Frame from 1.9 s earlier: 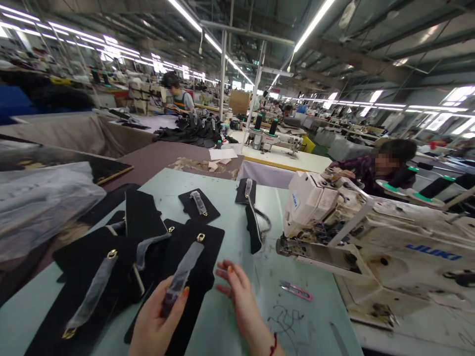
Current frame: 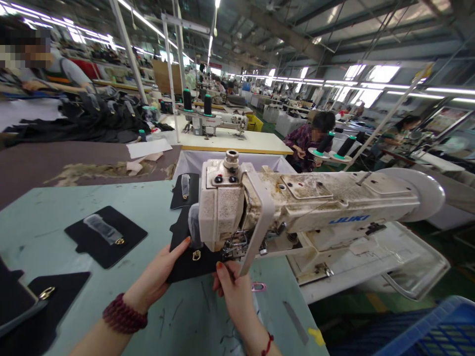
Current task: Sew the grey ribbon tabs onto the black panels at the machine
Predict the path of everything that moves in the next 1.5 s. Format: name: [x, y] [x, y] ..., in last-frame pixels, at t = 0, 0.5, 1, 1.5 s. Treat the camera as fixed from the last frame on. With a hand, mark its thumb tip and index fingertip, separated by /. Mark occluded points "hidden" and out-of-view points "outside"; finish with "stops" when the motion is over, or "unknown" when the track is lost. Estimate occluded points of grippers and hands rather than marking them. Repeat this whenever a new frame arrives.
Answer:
black panel with grey handle: [193, 242] [190, 234] stops
left hand: [193, 241]/[197, 241] [199, 253]/[198, 256] [198, 250]/[197, 255] [196, 252]/[195, 258]
right hand: [219, 262]/[216, 281] [219, 257]/[213, 271] [234, 267]/[226, 279] [394, 163]/[404, 175]

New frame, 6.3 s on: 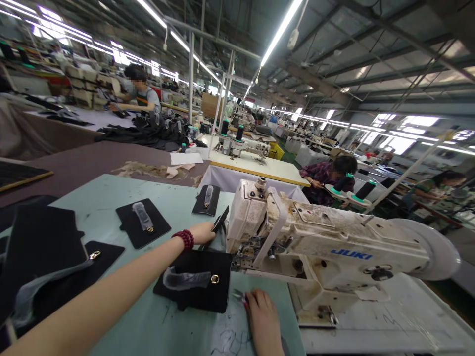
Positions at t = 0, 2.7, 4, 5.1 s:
black panel with grey handle: [193, 279] hidden [182, 271] [182, 266]
pink thread snips: [242, 297] [266, 298] stops
right hand: [250, 300]/[249, 297] [241, 287]/[235, 280] [231, 272]/[223, 282] [231, 280]/[221, 302]

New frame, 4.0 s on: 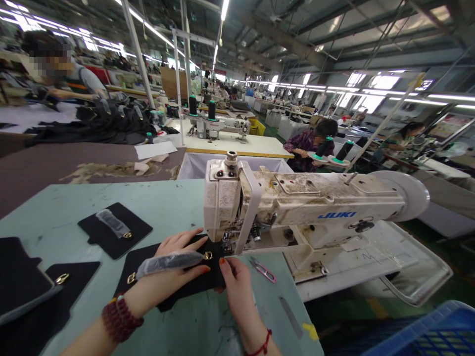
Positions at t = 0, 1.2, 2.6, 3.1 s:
black panel with grey handle: [172, 269] [171, 264] [182, 257] [180, 269]
left hand: [204, 263]/[205, 240] [205, 257]/[207, 247] [208, 240]/[191, 257] [211, 270]/[221, 274]
right hand: [222, 258]/[217, 269] [222, 267]/[218, 288] [220, 249]/[219, 269] [220, 249]/[220, 271]

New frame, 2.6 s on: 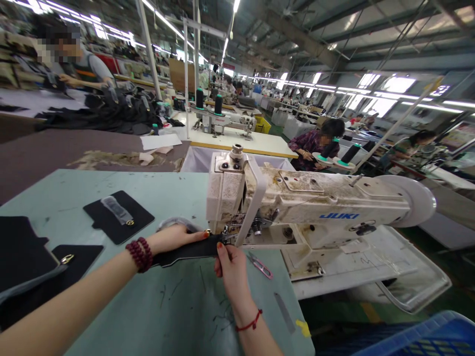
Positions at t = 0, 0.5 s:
black panel with grey handle: [182, 247] [179, 258]
left hand: [208, 232]/[190, 247] [210, 261]/[219, 266]

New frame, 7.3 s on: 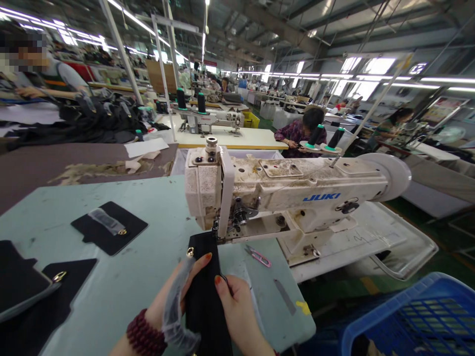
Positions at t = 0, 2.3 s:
black panel with grey handle: [200, 302] [201, 272]
left hand: [202, 273]/[211, 257] [209, 240]/[213, 243]
right hand: [217, 276]/[218, 298] [215, 244]/[216, 262]

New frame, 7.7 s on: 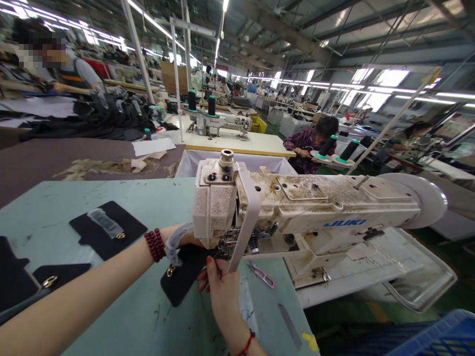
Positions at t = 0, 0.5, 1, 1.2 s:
black panel with grey handle: [189, 263] [188, 257] [197, 274] [198, 273]
right hand: [210, 256]/[202, 277] [214, 267]/[204, 286] [229, 276]/[221, 296] [213, 274]/[219, 296]

